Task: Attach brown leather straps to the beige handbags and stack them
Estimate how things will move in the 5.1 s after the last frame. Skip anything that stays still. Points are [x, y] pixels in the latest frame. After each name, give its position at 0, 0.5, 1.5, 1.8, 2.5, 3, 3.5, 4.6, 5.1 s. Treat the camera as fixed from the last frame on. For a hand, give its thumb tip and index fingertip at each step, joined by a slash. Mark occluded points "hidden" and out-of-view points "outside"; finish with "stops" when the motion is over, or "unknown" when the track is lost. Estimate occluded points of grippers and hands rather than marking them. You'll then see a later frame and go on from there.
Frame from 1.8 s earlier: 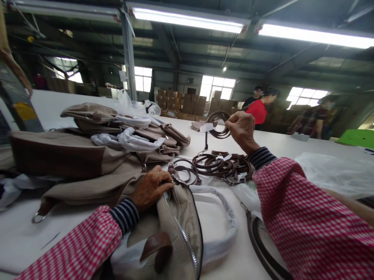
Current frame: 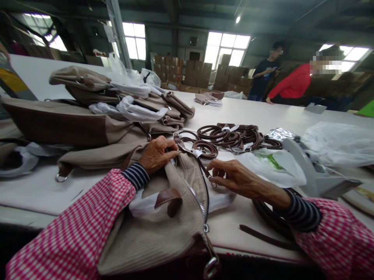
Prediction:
coiled brown leather strap: [205, 149] [193, 144] [185, 140] [184, 139] [187, 140] [197, 143] [200, 145] stops
left hand: [178, 152]/[177, 153] [177, 150]/[174, 153] [175, 148]/[173, 153] [175, 148]/[173, 153] [170, 155]/[177, 152] stops
right hand: [212, 178]/[208, 175] [202, 151]/[200, 154] [182, 153]/[184, 154] [183, 155]/[185, 155] [181, 154]/[181, 156] [180, 154]/[180, 156] [179, 154]/[176, 156] [174, 155]/[174, 150] [174, 152]/[177, 150]

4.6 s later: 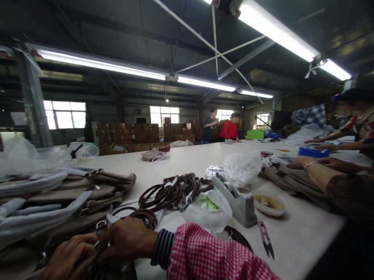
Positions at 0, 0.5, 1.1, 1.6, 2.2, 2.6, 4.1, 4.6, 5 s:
coiled brown leather strap: [142, 219] [140, 221] [141, 220] [132, 229] [117, 239] [108, 241] [120, 229] [132, 229] [135, 226]
right hand: [94, 266]/[96, 255] [90, 264]/[99, 253] [92, 268]/[102, 255] [140, 215]/[146, 220] [99, 230]/[109, 230] [89, 250]/[98, 253] [95, 252]/[100, 255] [96, 259]/[100, 265] [97, 260]/[104, 262]

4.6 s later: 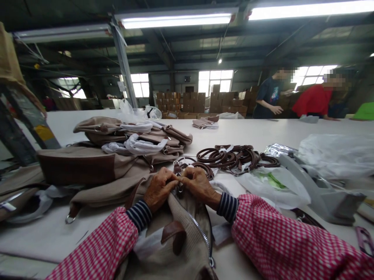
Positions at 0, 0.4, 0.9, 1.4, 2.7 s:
beige handbag with wrapped handles: [175, 237] [176, 233] [174, 242] [171, 239] [186, 236]
left hand: [177, 181]/[178, 184] [179, 181]/[179, 184] [184, 192]/[181, 180] [176, 203]/[176, 190] [189, 178]/[186, 171]
right hand: [179, 179]/[182, 183] [180, 180]/[184, 183] [198, 169]/[191, 165] [199, 162]/[190, 159] [182, 203]/[181, 198]

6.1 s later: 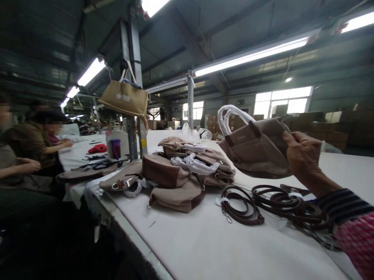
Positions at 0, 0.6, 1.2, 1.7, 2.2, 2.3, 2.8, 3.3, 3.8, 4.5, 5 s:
beige handbag with wrapped handles: [258, 148] [280, 209] [242, 270] [231, 261] [234, 272] [230, 275] [225, 276] [217, 266] [218, 266] [211, 265] [220, 271]
right hand: [282, 133]/[281, 142] outside/[341, 181] unknown

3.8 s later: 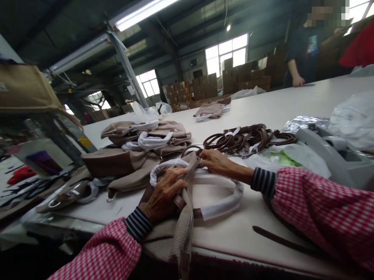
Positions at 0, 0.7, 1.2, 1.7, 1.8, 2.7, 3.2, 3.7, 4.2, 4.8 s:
beige handbag with wrapped handles: [172, 208] [173, 210] [175, 211] [176, 213] [179, 211] [184, 213] [180, 213] [183, 211] [183, 215] [189, 211]
left hand: [182, 192]/[188, 189] [183, 193]/[188, 174] [184, 190]/[191, 175] [186, 187]/[196, 182] [186, 183]/[193, 176] [212, 192]/[204, 198] [206, 187]/[196, 197] [206, 192]/[191, 193] [196, 194]/[192, 195] [198, 176]/[195, 178]
right hand: [202, 163]/[201, 166] [205, 163]/[205, 167] [198, 196]/[198, 201] [205, 258]/[202, 267] [209, 247]/[208, 256] [212, 198]/[208, 205] [206, 198]/[206, 203] [215, 195]/[212, 196] [220, 195]/[223, 201] [219, 196]/[222, 200]

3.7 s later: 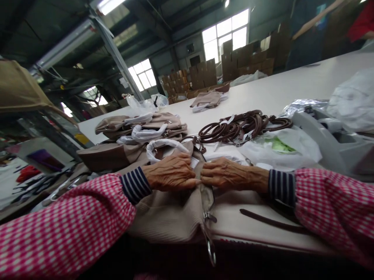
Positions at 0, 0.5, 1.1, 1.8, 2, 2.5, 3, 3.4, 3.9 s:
beige handbag with wrapped handles: [175, 198] [176, 202] [183, 198] [182, 193] [179, 194] [177, 196] [178, 199] [176, 198] [176, 195]
left hand: [196, 179]/[182, 181] [189, 182]/[186, 184] [191, 165]/[188, 168] [188, 170]/[189, 169] [188, 168]/[186, 170] [183, 170]/[177, 174] unknown
right hand: [207, 182]/[204, 183] [212, 182]/[215, 188] [211, 183]/[214, 186] [208, 173]/[207, 174] [195, 164]/[192, 160] [193, 164]/[193, 167] [181, 165]/[183, 165] [181, 164]/[185, 166] [190, 162]/[190, 163]

